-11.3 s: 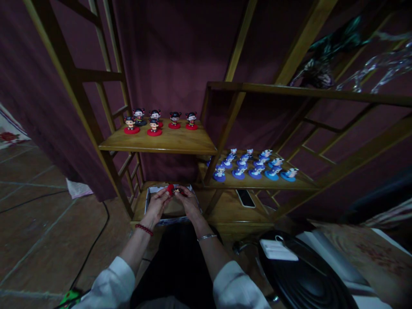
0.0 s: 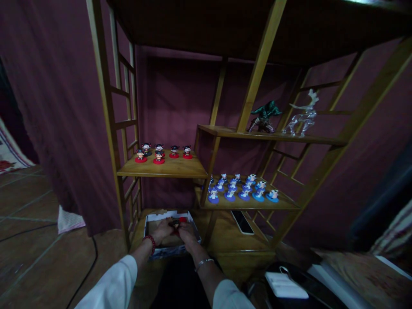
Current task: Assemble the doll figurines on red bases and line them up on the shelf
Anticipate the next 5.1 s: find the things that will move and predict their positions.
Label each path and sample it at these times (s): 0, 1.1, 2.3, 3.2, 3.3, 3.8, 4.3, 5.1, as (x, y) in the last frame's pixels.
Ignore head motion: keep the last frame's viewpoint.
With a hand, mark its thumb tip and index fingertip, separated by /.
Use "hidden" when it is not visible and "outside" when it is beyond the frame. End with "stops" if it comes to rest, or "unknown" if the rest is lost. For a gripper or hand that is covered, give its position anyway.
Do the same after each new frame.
black-haired doll figurine: (176, 227) (176, 219) (172, 204) (178, 167) (179, 165) (176, 158) stops
round red base: (173, 231) (177, 227) (172, 212) (178, 175) (179, 171) (176, 164) stops
left hand: (176, 229)/(179, 228) (172, 222)/(173, 216) (169, 210)/(170, 203) (171, 185)/(170, 178) (169, 185)/(172, 177) (178, 179)/(179, 168) (181, 174)/(179, 167) (182, 173)/(178, 166)
right hand: (177, 229)/(172, 228) (175, 219)/(175, 211) (173, 203)/(170, 195) (179, 167)/(176, 159) (179, 164)/(177, 157) (175, 157)/(173, 152) stops

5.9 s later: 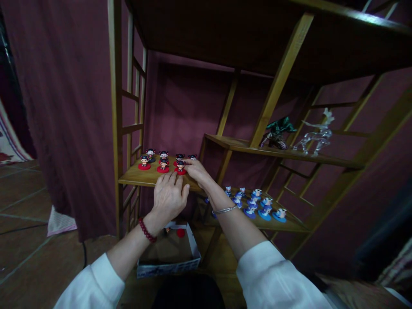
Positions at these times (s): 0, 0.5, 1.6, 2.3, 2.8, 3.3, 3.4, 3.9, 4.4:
left hand: (188, 185)/(182, 176) (188, 184)/(182, 176) (188, 185)/(183, 177) (188, 186)/(183, 177) (184, 190)/(185, 180) (183, 193)/(184, 181) (186, 193)/(184, 179) (188, 191)/(184, 179) (189, 190)/(182, 179)
right hand: (183, 169)/(176, 163) (181, 169)/(177, 163) (185, 169)/(178, 161) (184, 168)/(179, 162) (189, 173)/(184, 165) unknown

